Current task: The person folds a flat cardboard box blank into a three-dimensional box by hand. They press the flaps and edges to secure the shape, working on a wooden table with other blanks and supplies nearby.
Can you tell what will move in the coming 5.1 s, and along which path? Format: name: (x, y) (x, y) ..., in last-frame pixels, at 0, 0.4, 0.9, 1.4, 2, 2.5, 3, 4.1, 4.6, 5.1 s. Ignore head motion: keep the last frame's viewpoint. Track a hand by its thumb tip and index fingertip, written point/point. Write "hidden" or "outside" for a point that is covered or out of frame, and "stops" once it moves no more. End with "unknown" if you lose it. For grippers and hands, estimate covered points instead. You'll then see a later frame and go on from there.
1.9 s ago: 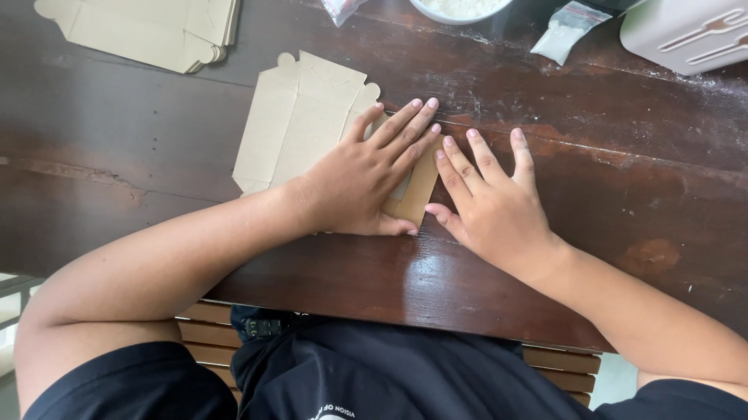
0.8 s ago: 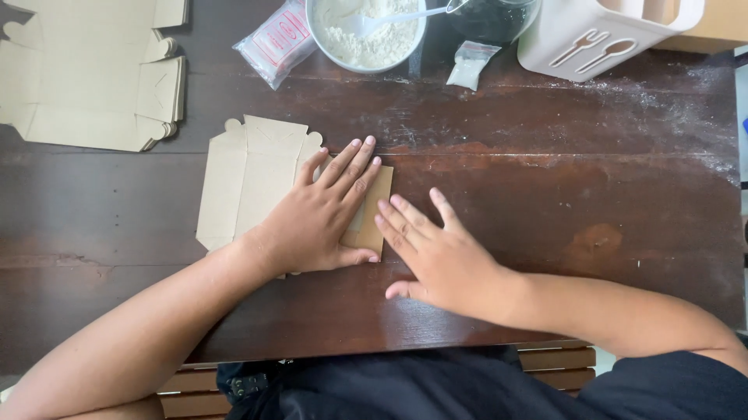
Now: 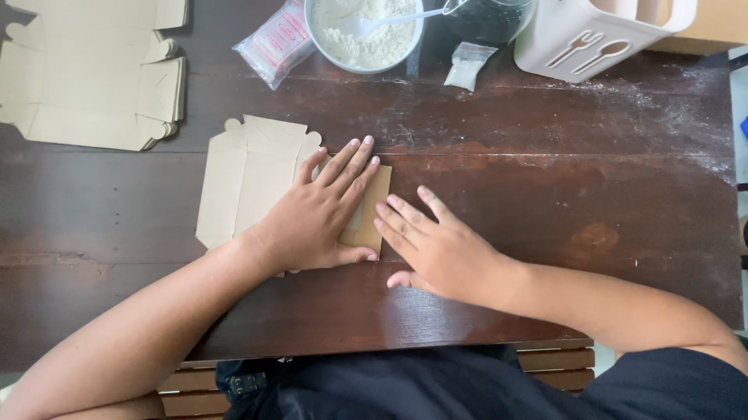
left hand: (381, 259)/(378, 162) (381, 260)/(377, 160) (382, 263)/(376, 160) (380, 265)/(376, 161) (381, 263)/(378, 161) (376, 272)/(375, 162) stops
right hand: (387, 283)/(377, 221) (388, 240)/(374, 184) (395, 259)/(383, 243) (399, 208)/(381, 196) (395, 220)/(379, 210) (390, 295)/(379, 276) (394, 250)/(383, 235) (395, 213)/(381, 186) (393, 225)/(377, 216) (390, 259)/(382, 246)

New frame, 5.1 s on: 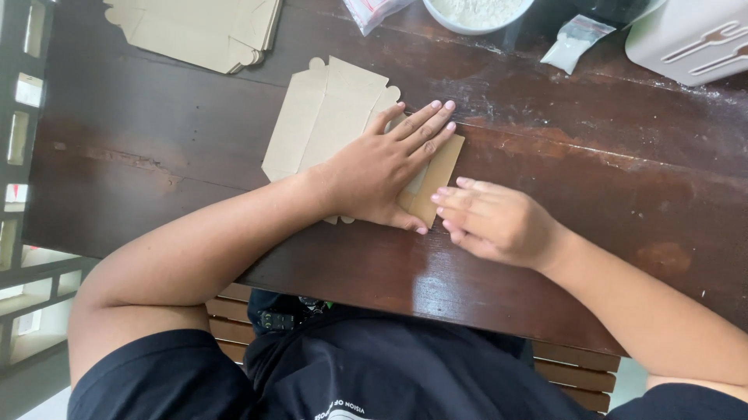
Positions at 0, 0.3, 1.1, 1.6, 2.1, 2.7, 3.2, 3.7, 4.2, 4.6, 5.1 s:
left hand: (427, 237)/(453, 127) (427, 237)/(454, 127) (427, 237)/(454, 127) (428, 232)/(453, 127) (432, 225)/(450, 117) (436, 224)/(449, 117) (436, 222)/(451, 115) (437, 221)/(449, 114) (437, 222)/(449, 115) (437, 222)/(449, 115) (440, 216)/(448, 110)
right hand: (445, 227)/(438, 213) (446, 212)/(439, 197) (443, 218)/(430, 204) (433, 245)/(425, 209) (441, 216)/(433, 163) (424, 237)/(443, 165) (434, 191)/(452, 120) (409, 276)/(438, 198) (425, 216)/(442, 148) (412, 283)/(435, 206) (428, 207)/(446, 143)

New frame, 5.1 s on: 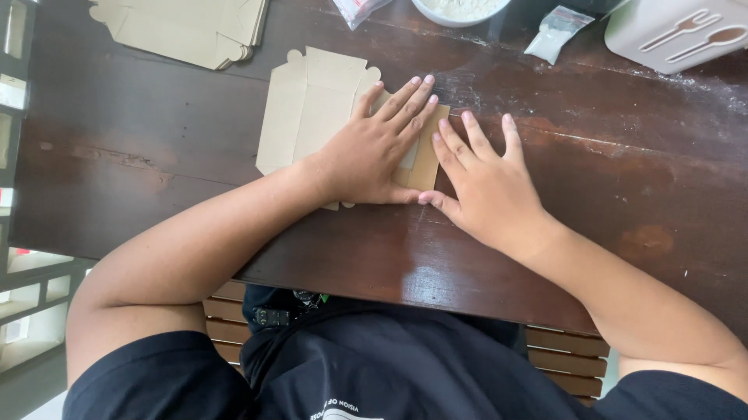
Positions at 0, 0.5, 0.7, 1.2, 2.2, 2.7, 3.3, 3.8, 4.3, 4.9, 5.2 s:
right hand: (422, 195)/(437, 133) (405, 259)/(431, 186) (407, 239)/(432, 169) (410, 223)/(437, 153) (416, 209)/(441, 142) (410, 224)/(431, 154) (411, 235)/(435, 169) (408, 222)/(432, 158) (415, 195)/(439, 130) (414, 199)/(433, 136) (413, 207)/(435, 146)

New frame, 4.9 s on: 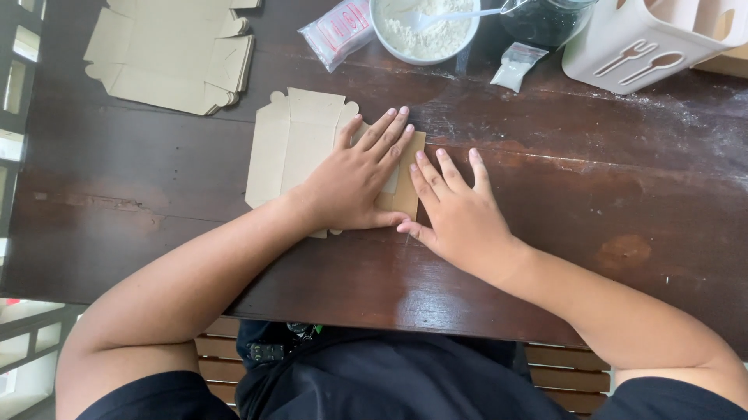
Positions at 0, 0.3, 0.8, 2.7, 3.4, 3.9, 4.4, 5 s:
left hand: (412, 227)/(410, 130) (413, 226)/(413, 129) (412, 226)/(412, 130) (373, 208)/(399, 177) unknown
right hand: (398, 227)/(412, 167) (398, 234)/(415, 176) (398, 231)/(414, 175) (413, 213)/(421, 197) (406, 223)/(419, 195) (412, 210)/(418, 186) (415, 182)/(422, 157) (416, 183)/(418, 165)

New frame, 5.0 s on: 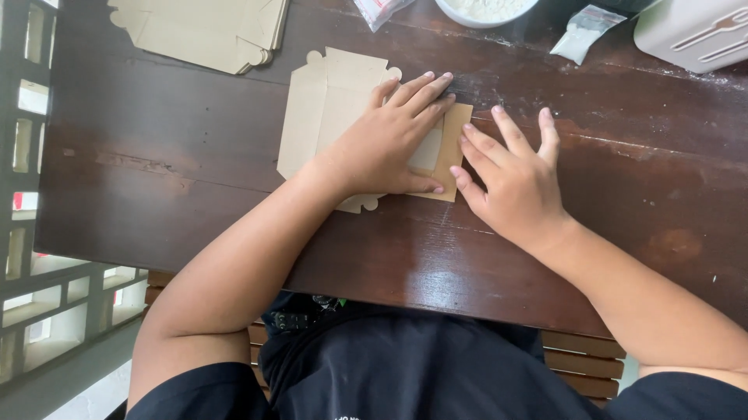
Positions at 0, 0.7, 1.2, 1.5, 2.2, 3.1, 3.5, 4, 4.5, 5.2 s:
flat brown cardboard box blank: (369, 132) (370, 133) (369, 131) (369, 131) (372, 133) (377, 150) (420, 183) (409, 193) stops
left hand: (446, 195)/(450, 99) (444, 195)/(452, 99) (450, 193)/(451, 98) (444, 193)/(452, 100) (447, 194)/(453, 100) (446, 108)/(434, 89) (435, 111)/(420, 104) (424, 121)/(425, 121) (376, 135)/(402, 152) (379, 139)/(400, 156)
right hand: (458, 161)/(462, 142) (432, 238)/(456, 181) (449, 182)/(463, 132) (460, 160)/(469, 115) (427, 242)/(456, 185) (459, 172)/(467, 139) (498, 142)/(495, 142) (479, 169)/(467, 149) (465, 186)/(431, 184) (445, 216)/(421, 196)

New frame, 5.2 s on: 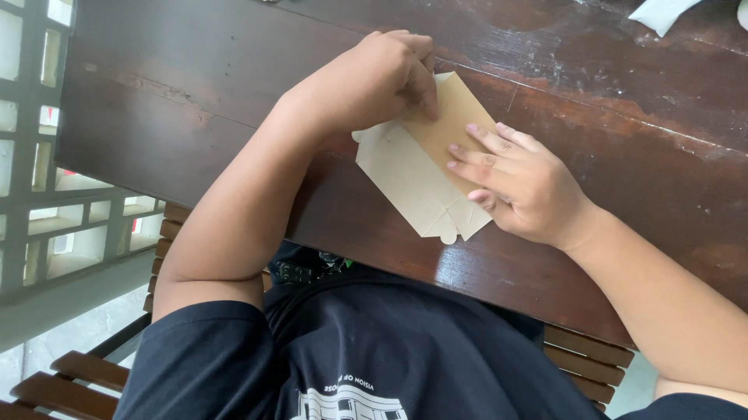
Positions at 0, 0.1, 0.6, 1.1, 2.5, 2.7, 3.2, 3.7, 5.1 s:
flat brown cardboard box blank: (435, 157) (435, 157) (438, 153) (435, 115) (445, 102) (445, 103) (440, 102) (440, 109) (449, 96)
left hand: (415, 94)/(435, 117) (418, 99)/(428, 122) (458, 170)/(436, 120) (437, 197)/(483, 95) (451, 174)/(505, 83) (451, 174)/(505, 84) (469, 134)/(489, 96) (464, 129)/(499, 99) (488, 130)/(534, 70)
right hand: (474, 189)/(451, 164) (459, 205)/(440, 165) (459, 169)/(490, 87) (438, 226)/(461, 132) (482, 188)/(468, 152) (484, 179)/(473, 148) (483, 180)/(470, 151) (491, 179)/(477, 157) (523, 130)/(516, 118)

